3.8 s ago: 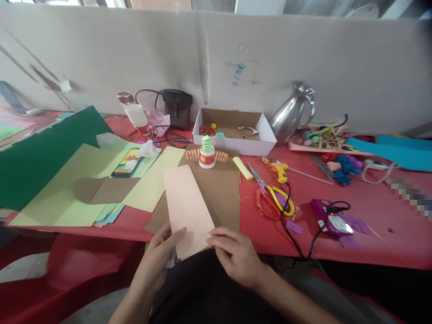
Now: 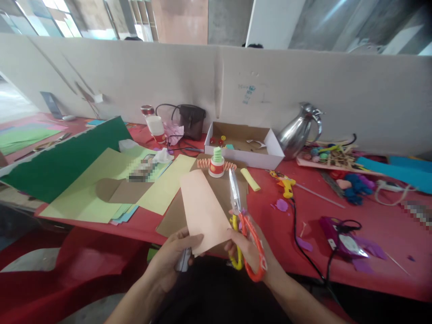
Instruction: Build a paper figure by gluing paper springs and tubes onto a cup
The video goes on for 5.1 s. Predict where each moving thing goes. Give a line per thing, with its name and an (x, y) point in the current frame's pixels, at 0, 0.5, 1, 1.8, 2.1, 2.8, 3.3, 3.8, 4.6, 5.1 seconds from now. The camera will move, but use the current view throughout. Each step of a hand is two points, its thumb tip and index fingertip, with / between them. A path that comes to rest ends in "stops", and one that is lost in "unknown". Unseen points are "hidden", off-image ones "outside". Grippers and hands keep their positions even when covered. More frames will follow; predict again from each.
peach paper sheet: (205, 212) (203, 209) (203, 206) (198, 207) (195, 210) (191, 219) stops
scissors with red and yellow handles: (242, 223) (242, 219) (255, 230) (251, 225) (247, 218) stops
small tape roll: (183, 260) (183, 256) (187, 250) (181, 252) (188, 231) (201, 194) (208, 194) (215, 194) stops
left hand: (206, 235)/(206, 236) (204, 231)/(201, 228) (205, 227)/(202, 226) (198, 229)/(194, 227) (193, 228)/(182, 212) (210, 193)/(213, 188) (221, 193)/(224, 194) (214, 166)/(209, 152) (216, 164)/(215, 159) (218, 164)/(215, 159)
right hand: (225, 226)/(229, 213) (230, 222)/(230, 211) (245, 228)/(242, 218) (246, 232)/(246, 217) (251, 224)/(247, 211) (253, 220)/(248, 213) (231, 172)/(229, 160) (226, 165)/(222, 158) (224, 166)/(224, 161) (223, 169)/(226, 163)

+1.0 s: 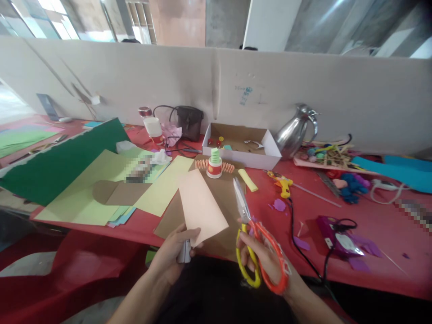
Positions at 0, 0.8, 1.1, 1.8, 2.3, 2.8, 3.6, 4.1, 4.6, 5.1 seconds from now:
peach paper sheet: (201, 207) (196, 209) (193, 211) (190, 219) stops
scissors with red and yellow handles: (252, 230) (248, 225) (245, 218) stops
small tape roll: (184, 252) (178, 254) (186, 232) (198, 195) (206, 195) (212, 196) stops
left hand: (202, 228)/(199, 227) (196, 231)/(192, 228) (190, 229)/(180, 213) (207, 194)/(211, 190) (219, 194)/(222, 195) (212, 167)/(207, 153) (214, 165)/(213, 160) stops
right hand: (241, 229)/(239, 218) (244, 233)/(243, 218) (248, 225)/(245, 211) (250, 221)/(246, 214) (229, 173)/(227, 161) (223, 166)/(220, 159) (221, 167)/(222, 162) (221, 170)/(224, 164) (222, 167)/(222, 164) (220, 166)/(223, 167)

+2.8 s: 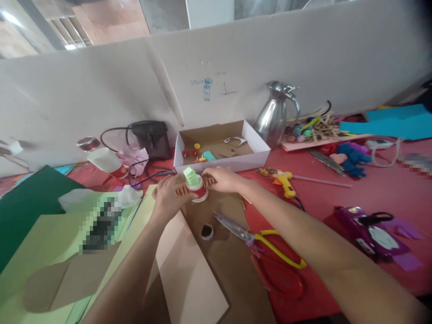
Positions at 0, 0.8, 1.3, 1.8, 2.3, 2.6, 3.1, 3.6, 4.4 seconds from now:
orange paper spring: (209, 180) (209, 181) (211, 184) (211, 182) (210, 186) (212, 188) (219, 202) stops
yellow hot glue gun: (284, 181) (284, 181) (284, 181) (284, 181) (284, 181) (284, 181) (284, 181) (273, 175) (246, 174)
left hand: (195, 193)/(184, 176) (196, 191)/(194, 182) stops
right hand: (209, 186)/(203, 178) (207, 188)/(205, 181) (207, 192)/(209, 182) (208, 189)/(206, 184) (204, 188)/(208, 188) (203, 189)/(207, 189) (210, 198)/(213, 198) (274, 182)/(271, 177) (246, 180)/(242, 176)

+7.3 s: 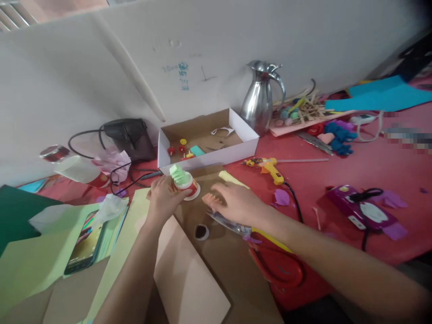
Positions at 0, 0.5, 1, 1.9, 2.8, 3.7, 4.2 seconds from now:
orange paper spring: (212, 201) (209, 179) (203, 177) (198, 178) (200, 179) (202, 180) (195, 181)
left hand: (189, 189)/(180, 185) (189, 189)/(180, 184) (188, 189)/(181, 182) (186, 190)/(181, 180) (187, 190)/(181, 183) (173, 202)/(162, 183) (180, 195)/(177, 180)
right hand: (214, 199)/(217, 192) (209, 185)/(205, 176) (201, 182)/(192, 174) (192, 183)/(185, 169) (194, 186)/(191, 181) (220, 187)/(216, 163) (190, 198)/(184, 173)

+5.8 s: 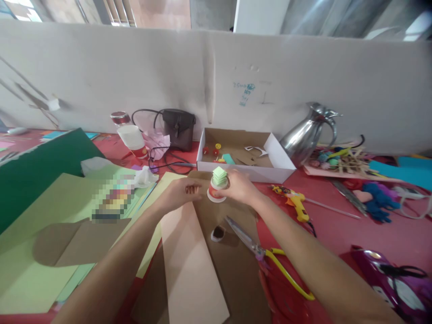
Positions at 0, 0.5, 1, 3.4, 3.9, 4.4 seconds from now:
orange paper spring: (192, 190) (185, 202) stops
yellow hot glue gun: (296, 202) (292, 196) (291, 195) (261, 183) (262, 185) (276, 182)
left hand: (200, 196)/(202, 188) (212, 192)/(214, 173) (223, 193)/(216, 178) unknown
right hand: (214, 193)/(216, 180) (298, 196)/(293, 192) (293, 200)/(295, 200) (258, 188)/(256, 190) (259, 188)/(257, 190) (271, 181)/(268, 186)

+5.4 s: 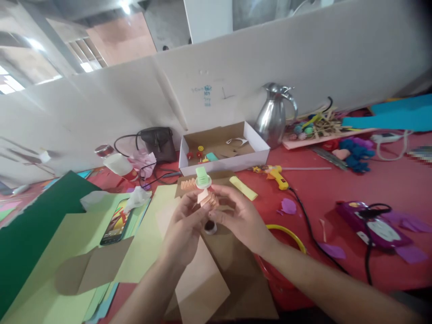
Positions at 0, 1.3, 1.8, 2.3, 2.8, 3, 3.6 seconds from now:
orange paper spring: (207, 201) (221, 180) stops
left hand: (209, 205)/(204, 193) (204, 189)/(201, 179) (204, 189)/(201, 179) (197, 192)/(186, 170) (199, 191)/(198, 179) unknown
right hand: (209, 214)/(210, 188) (215, 185)/(212, 177) (213, 185)/(209, 178) (217, 187)/(214, 165) (215, 187)/(213, 177) (214, 185)/(210, 179) (218, 185)/(212, 172)

